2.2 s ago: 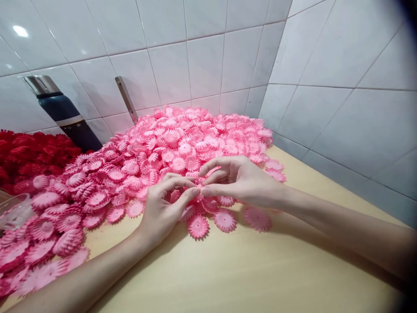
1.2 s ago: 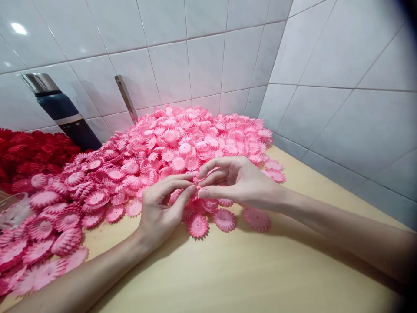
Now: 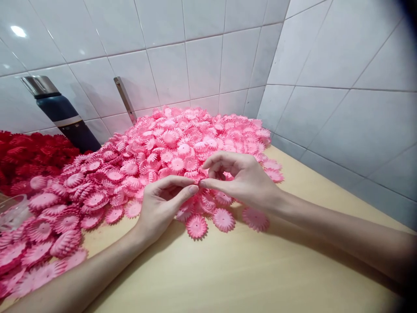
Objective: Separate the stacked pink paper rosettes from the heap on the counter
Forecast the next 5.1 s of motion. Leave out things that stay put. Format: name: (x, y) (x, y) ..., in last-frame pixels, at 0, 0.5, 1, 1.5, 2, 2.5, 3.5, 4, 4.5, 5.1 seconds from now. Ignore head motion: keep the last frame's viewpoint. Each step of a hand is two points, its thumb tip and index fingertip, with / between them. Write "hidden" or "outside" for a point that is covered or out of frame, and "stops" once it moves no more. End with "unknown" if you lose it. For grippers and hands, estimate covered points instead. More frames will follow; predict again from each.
pink paper rosette stack: (198, 182) (197, 184) (197, 181) (189, 182) (192, 181) (194, 192) (183, 185) (193, 182) (191, 184) (189, 182)
left hand: (198, 190)/(196, 184) (198, 190)/(194, 183) (196, 187)/(192, 179) (183, 182)/(187, 183) (183, 183)/(193, 177) (194, 191)/(186, 187) (180, 190)/(178, 199) (188, 194)/(192, 192) (187, 187)/(182, 196) (189, 189)/(191, 181)
right hand: (203, 184)/(203, 174) (201, 197)/(200, 180) (201, 192)/(200, 175) (209, 166)/(219, 161) (211, 174)/(199, 183) (197, 202)/(200, 194) (202, 169)/(207, 169) (197, 183)/(199, 173) (199, 172)/(200, 167) (208, 159)/(210, 146)

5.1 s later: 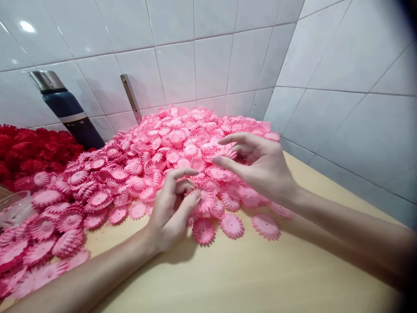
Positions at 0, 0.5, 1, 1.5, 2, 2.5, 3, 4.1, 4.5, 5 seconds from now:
pink paper rosette stack: (197, 185) (196, 213) (202, 182) (204, 188) (202, 186) (207, 185) (208, 183) (198, 181) (202, 176) (208, 185)
left hand: (197, 193)/(200, 185) (217, 215)/(219, 224) (204, 189)/(191, 190) (209, 196)/(210, 190) (201, 191)/(193, 199) (208, 195)/(206, 184) (211, 201)/(212, 203) (204, 187)/(197, 176) (198, 183)/(195, 174) (207, 192)/(210, 192)
right hand: (218, 162)/(221, 148) (211, 180)/(212, 162) (205, 185)/(205, 174) (205, 194)/(219, 186) (207, 192)/(213, 184) (211, 190)/(210, 177) (214, 175)/(214, 171) (221, 160)/(222, 163) (218, 169)/(216, 164) (209, 193)/(207, 180)

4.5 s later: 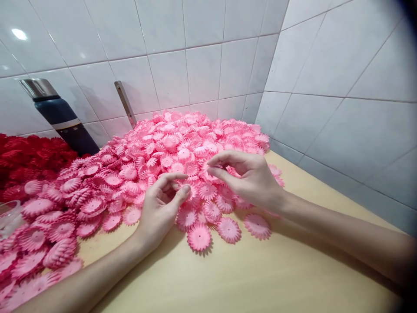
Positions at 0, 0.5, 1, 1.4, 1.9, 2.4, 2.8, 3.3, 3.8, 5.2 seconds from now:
pink paper rosette stack: (194, 180) (199, 188) (177, 178) (181, 177) (195, 188) hidden hidden hidden hidden hidden
pink paper rosette stack: (199, 237) (199, 237) (199, 237) (199, 237) (199, 237) (199, 237) (197, 229) (194, 183) (198, 184) (200, 193)
left hand: (190, 187)/(188, 178) (199, 195)/(202, 195) (174, 177)/(175, 181) (182, 180)/(178, 171) (196, 193)/(189, 174) (186, 183)/(181, 175) (180, 180)/(174, 175) (190, 185)/(191, 179) (196, 194)/(188, 181) (200, 199)/(199, 190)
right hand: (209, 172)/(207, 167) (200, 196)/(198, 184) (210, 167)/(214, 164) (208, 174)/(208, 162) (201, 199)/(196, 177) (208, 173)/(207, 167) (206, 245)/(209, 240) (204, 193)/(199, 179) (202, 192)/(201, 177) (202, 202)/(210, 187)

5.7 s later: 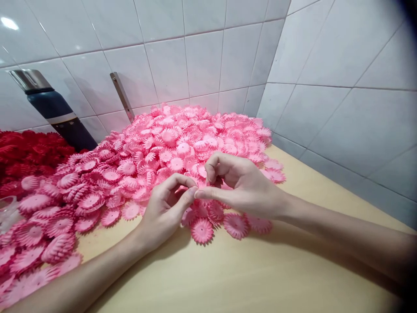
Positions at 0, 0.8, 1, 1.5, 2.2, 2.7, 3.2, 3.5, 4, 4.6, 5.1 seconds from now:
pink paper rosette stack: (199, 186) (198, 187) (197, 185) (198, 184) (199, 189) (198, 185) (199, 190) (197, 188) (197, 187) (189, 176) (194, 181)
left hand: (201, 192)/(197, 193) (194, 183)/(196, 184) (196, 185)/(197, 183) (196, 187)/(195, 184) (205, 199)/(206, 195) (194, 186)/(193, 190) (206, 199)/(202, 196) (198, 190)/(190, 198) (192, 184)/(186, 191) (183, 175)/(176, 172) (185, 178)/(188, 175)
right hand: (199, 199)/(213, 183) (200, 194)/(216, 184) (200, 195)/(210, 187) (201, 196)/(204, 180) (199, 193)/(207, 186) (197, 198)/(202, 181) (200, 193)/(205, 188) (198, 198)/(202, 184) (198, 201)/(201, 185) (213, 185)/(213, 177) (204, 189)/(202, 178)

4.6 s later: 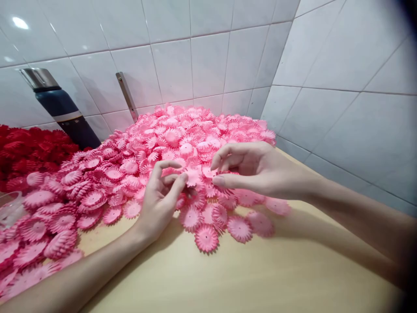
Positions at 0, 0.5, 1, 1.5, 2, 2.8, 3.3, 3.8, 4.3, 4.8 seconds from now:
pink paper rosette stack: (192, 177) (197, 181) (201, 183) (203, 187) (204, 189) (202, 190) (204, 193) (200, 189) (202, 190) (202, 192)
left hand: (186, 175)/(179, 172) (188, 178)/(191, 176) (196, 184)/(199, 188) (194, 183)/(203, 191) (204, 199)/(206, 190) (199, 191)/(204, 195) (200, 195)/(204, 199) (193, 188)/(197, 193) (204, 198)/(207, 195) (205, 200)/(205, 202)
right hand: (217, 186)/(217, 178) (207, 189)/(206, 179) (205, 185)/(198, 181) (204, 198)/(206, 185) (202, 192)/(209, 183) (201, 201)/(211, 191) (201, 207)/(215, 198) (201, 197)/(211, 190) (201, 193)/(208, 189) (201, 203)/(206, 192)

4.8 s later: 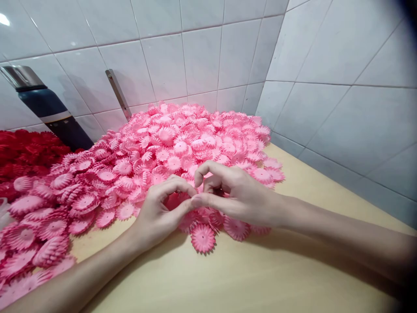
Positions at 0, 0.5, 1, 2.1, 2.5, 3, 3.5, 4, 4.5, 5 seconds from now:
pink paper rosette stack: (196, 193) (194, 183) (203, 172) (200, 190) (202, 187) (197, 193) (196, 191) (200, 176) (198, 179) (197, 194)
left hand: (200, 201)/(200, 203) (187, 186)/(185, 187) (169, 173)/(164, 169) (196, 195)/(198, 193) (197, 196)/(198, 186) (205, 207)/(207, 204) (196, 196)/(198, 200) (178, 178)/(168, 185) (192, 187)/(188, 183) (204, 204)/(206, 205)
right hand: (195, 204)/(200, 192) (197, 200)/(200, 179) (205, 181)/(202, 171) (201, 201)/(200, 192) (201, 185)/(204, 178) (196, 201)/(206, 188) (196, 206)/(205, 192) (203, 184)/(207, 177) (200, 185)/(206, 174) (195, 207)/(206, 196)

